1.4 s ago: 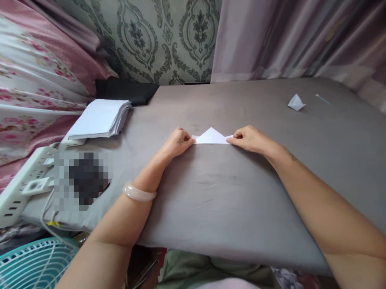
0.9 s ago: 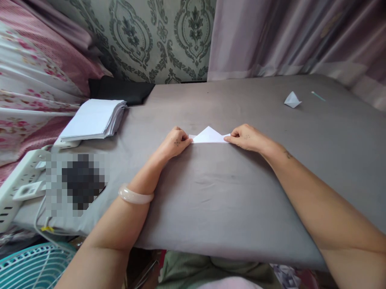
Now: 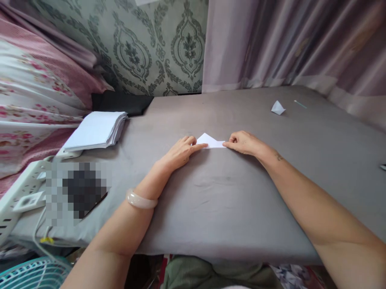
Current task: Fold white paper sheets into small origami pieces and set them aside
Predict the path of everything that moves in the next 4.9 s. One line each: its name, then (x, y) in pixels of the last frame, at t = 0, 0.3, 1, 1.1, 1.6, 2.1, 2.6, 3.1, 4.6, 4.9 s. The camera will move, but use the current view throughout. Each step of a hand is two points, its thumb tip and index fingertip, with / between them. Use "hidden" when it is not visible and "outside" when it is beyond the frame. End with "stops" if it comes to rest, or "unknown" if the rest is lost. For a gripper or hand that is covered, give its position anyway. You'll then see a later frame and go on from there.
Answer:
folded white paper: (208, 141) (208, 142) (204, 142) (204, 142) (205, 143) (208, 142) (222, 137) (232, 144) (204, 147) (194, 146)
left hand: (190, 149)/(207, 146) (192, 150)/(208, 147) (187, 154)/(194, 153) (186, 154)/(192, 155) (190, 152)/(190, 153) (198, 148)/(197, 148) (208, 142)/(206, 149) (231, 164)/(222, 170) (201, 128)/(203, 125) (190, 125)/(193, 120)
right hand: (224, 145)/(231, 147) (221, 144)/(218, 143) (211, 153)/(212, 151) (215, 153)/(215, 151) (229, 147)/(222, 148) (229, 147)/(219, 144) (238, 133)/(224, 128) (233, 134)/(230, 137) (209, 139)/(205, 126) (196, 134)/(192, 123)

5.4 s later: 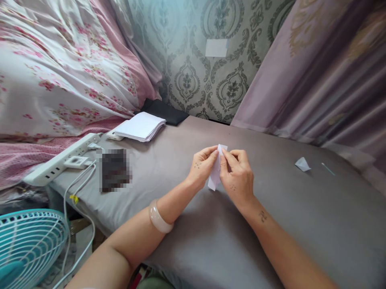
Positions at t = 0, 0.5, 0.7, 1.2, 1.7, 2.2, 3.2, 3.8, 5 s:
folded white paper: (216, 170) (217, 172) (217, 172) (219, 174) (224, 174) (226, 172) (222, 171) (220, 169) (216, 175)
left hand: (222, 151)/(224, 148) (224, 153)/(226, 150) (223, 154)/(225, 149) (225, 153)/(226, 149) (228, 155)/(230, 150) (228, 158)/(230, 153) (228, 153)/(229, 153) (228, 151)/(228, 152) (220, 145)/(220, 146)
right hand: (224, 157)/(220, 149) (226, 158)/(221, 149) (226, 158)/(221, 149) (228, 155)/(222, 149) (230, 152)/(226, 151) (232, 152)/(229, 156) (230, 153)/(225, 156) (228, 155)/(222, 156) (217, 157)/(217, 155)

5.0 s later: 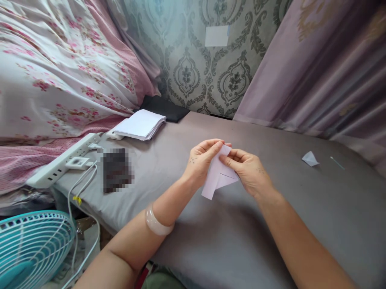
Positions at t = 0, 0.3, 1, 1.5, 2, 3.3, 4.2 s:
folded white paper: (219, 173) (219, 170) (217, 168) (215, 168) (215, 168) (222, 170) (227, 179)
left hand: (223, 142)/(223, 143) (224, 145)/(223, 146) (223, 145)/(220, 147) (222, 145)/(219, 147) (221, 145)/(220, 146) (227, 147)/(224, 147) (227, 152)/(225, 155)
right hand: (220, 155)/(220, 153) (222, 153)/(223, 152) (220, 156)/(220, 142) (221, 156)/(219, 142) (224, 160)/(218, 140) (228, 150)/(223, 152) (224, 157)/(227, 162)

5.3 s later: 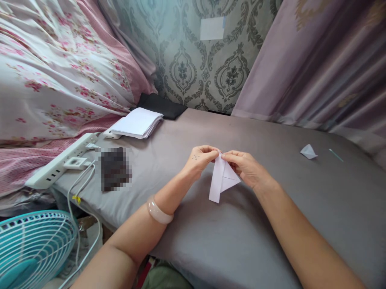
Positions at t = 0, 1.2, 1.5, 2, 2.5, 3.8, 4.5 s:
folded white paper: (223, 177) (214, 161) (229, 154) (222, 158) (218, 160) (225, 162) (227, 164)
left hand: (220, 154)/(222, 154) (215, 154)/(211, 154) (222, 157)/(217, 162) (220, 141)/(220, 144) (219, 141)/(218, 142) (228, 156)/(234, 139) (231, 152)/(234, 138)
right hand: (221, 158)/(223, 159) (217, 163)/(209, 156) (225, 154)/(225, 156) (221, 154)/(225, 151) (224, 151)/(220, 147) (229, 143)/(227, 142) (230, 141)/(226, 143)

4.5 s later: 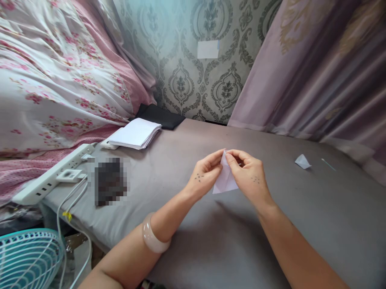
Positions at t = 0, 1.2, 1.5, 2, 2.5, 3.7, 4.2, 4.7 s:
folded white paper: (224, 177) (215, 180) (215, 180) (218, 180) (216, 180) (210, 182) (210, 182) (215, 181)
left hand: (229, 165)/(231, 151) (216, 152)/(219, 154) (217, 152)/(220, 155) (216, 152)/(218, 153) (218, 155)/(215, 158) (217, 156)/(215, 158) (219, 158)/(220, 159) (220, 158)/(218, 160)
right hand: (227, 154)/(223, 155) (215, 162)/(224, 161) (216, 164)/(213, 164) (218, 162)/(215, 164) (216, 162)/(218, 153) (218, 167)/(214, 152) (225, 172)/(218, 154) (225, 162)/(217, 158)

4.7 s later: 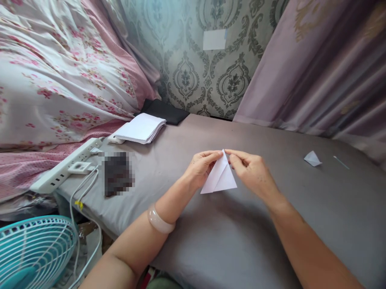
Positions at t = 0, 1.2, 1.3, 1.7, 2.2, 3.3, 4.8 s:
folded white paper: (220, 176) (226, 185) (228, 185) (231, 185) (237, 177) (230, 168) (228, 175)
left hand: (226, 152)/(224, 155) (230, 162)/(225, 165) (233, 162)/(227, 165) (237, 163)/(233, 166) (237, 164)/(236, 165) (225, 163)/(229, 163) (216, 172)/(220, 177)
right hand: (231, 157)/(223, 153) (224, 166)/(225, 169) (226, 166)/(227, 169) (232, 169)/(232, 170) (243, 162)/(240, 164) (234, 167)/(235, 159) (244, 182)/(232, 178)

